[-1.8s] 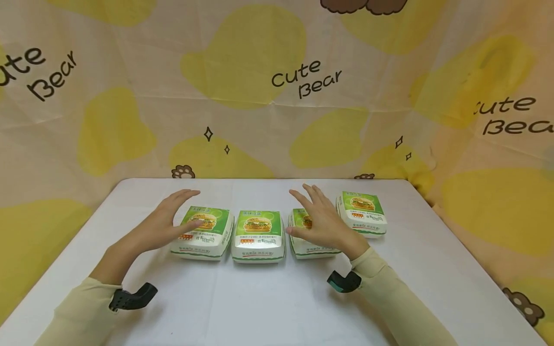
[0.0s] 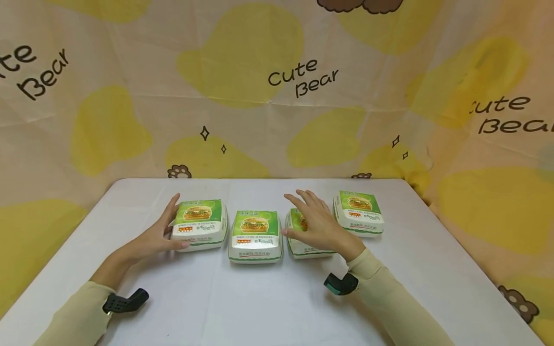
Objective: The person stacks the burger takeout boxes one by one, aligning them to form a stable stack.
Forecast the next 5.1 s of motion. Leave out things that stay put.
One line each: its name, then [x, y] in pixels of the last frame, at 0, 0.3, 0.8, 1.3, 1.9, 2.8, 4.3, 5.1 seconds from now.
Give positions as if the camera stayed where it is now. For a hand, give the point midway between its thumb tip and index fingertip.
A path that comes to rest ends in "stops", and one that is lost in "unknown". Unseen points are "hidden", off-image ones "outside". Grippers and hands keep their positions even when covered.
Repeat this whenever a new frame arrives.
green and white burger box: [255, 236] [255, 236] [255, 236] [255, 236] [255, 238] [251, 235] [199, 205] [195, 209]
left hand: [181, 218] [180, 220] [181, 221] [183, 222] [183, 222] [184, 223] [185, 233] [186, 235]
right hand: [280, 214] [275, 216] [264, 231] [263, 236] [263, 241] [260, 236] [210, 206] [205, 209]

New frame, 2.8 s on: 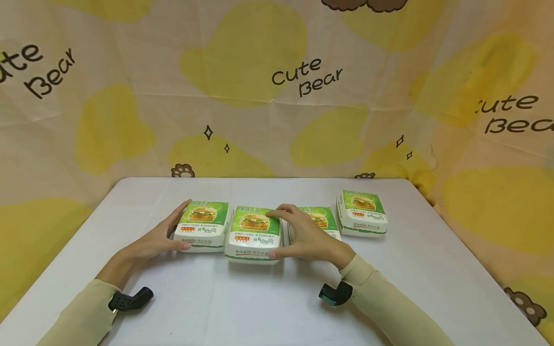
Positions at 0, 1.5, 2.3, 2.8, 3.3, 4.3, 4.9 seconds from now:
green and white burger box: [254, 234] [202, 203] [198, 208] stops
left hand: [187, 222] [188, 232] stops
right hand: [263, 235] [213, 205] [208, 208] [207, 207] [207, 208] [209, 210] [213, 207]

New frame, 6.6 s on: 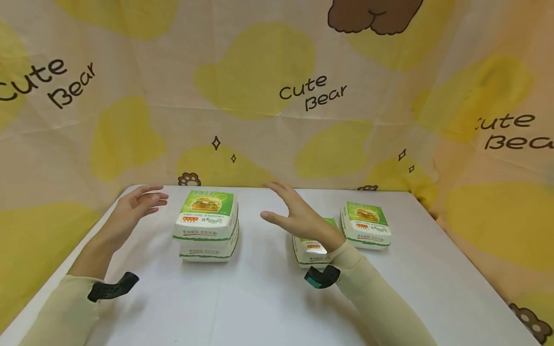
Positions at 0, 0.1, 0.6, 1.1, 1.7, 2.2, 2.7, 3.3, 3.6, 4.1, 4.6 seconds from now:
green and white burger box: [319, 243] [319, 243] [319, 243] [319, 243] [319, 243] [319, 243] [319, 242] [308, 236] stops
left hand: [158, 195] [159, 191] [157, 172] [174, 181] [179, 191] [184, 195] [187, 204] [188, 207] stops
right hand: [258, 199] [262, 200] [284, 202] [302, 205] [311, 214] [314, 224] [317, 234] [306, 229] [309, 230] [314, 233] [312, 232]

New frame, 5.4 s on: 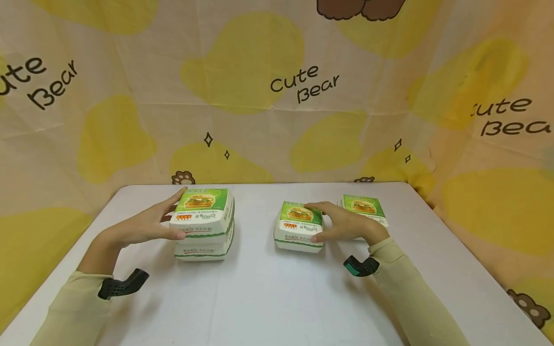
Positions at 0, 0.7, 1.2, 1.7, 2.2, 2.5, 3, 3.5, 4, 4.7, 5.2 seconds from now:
green and white burger box: [299, 227] [289, 211] [292, 193] [289, 192] [288, 192] [288, 192] [284, 194] [266, 194] [238, 189] [209, 192] [204, 195]
right hand: [305, 222] [296, 209] [299, 196] [296, 196] [296, 196] [297, 194] [293, 196] [275, 197] [246, 191] [216, 189] [211, 193]

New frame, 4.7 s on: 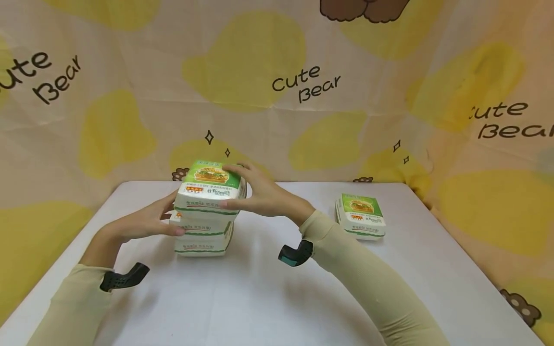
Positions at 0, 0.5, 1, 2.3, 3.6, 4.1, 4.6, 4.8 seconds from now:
green and white burger box: [210, 188] [205, 191] [200, 189] stops
left hand: [186, 208] [187, 213] [185, 216] [183, 215] [160, 199] [151, 184] stops
right hand: [218, 186] [212, 190] [205, 183] [204, 183] [204, 184] [208, 178] [221, 177] [227, 178]

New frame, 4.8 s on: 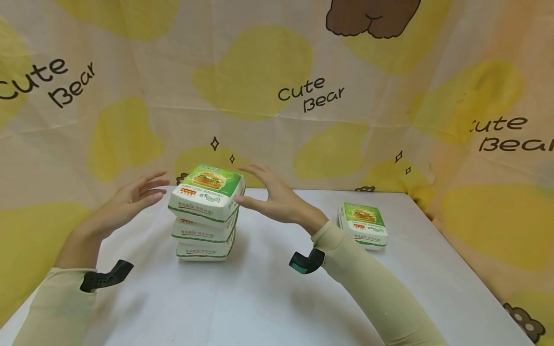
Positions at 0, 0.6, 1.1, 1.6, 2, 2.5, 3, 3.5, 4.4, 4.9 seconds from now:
left hand: [161, 185] [159, 179] [153, 174] [154, 170] [154, 170] [150, 168] [163, 169] [176, 171] [185, 186] [187, 186]
right hand: [233, 183] [259, 193] [300, 194] [330, 196] [344, 200] [360, 215] [358, 218] [354, 218] [349, 218] [348, 218]

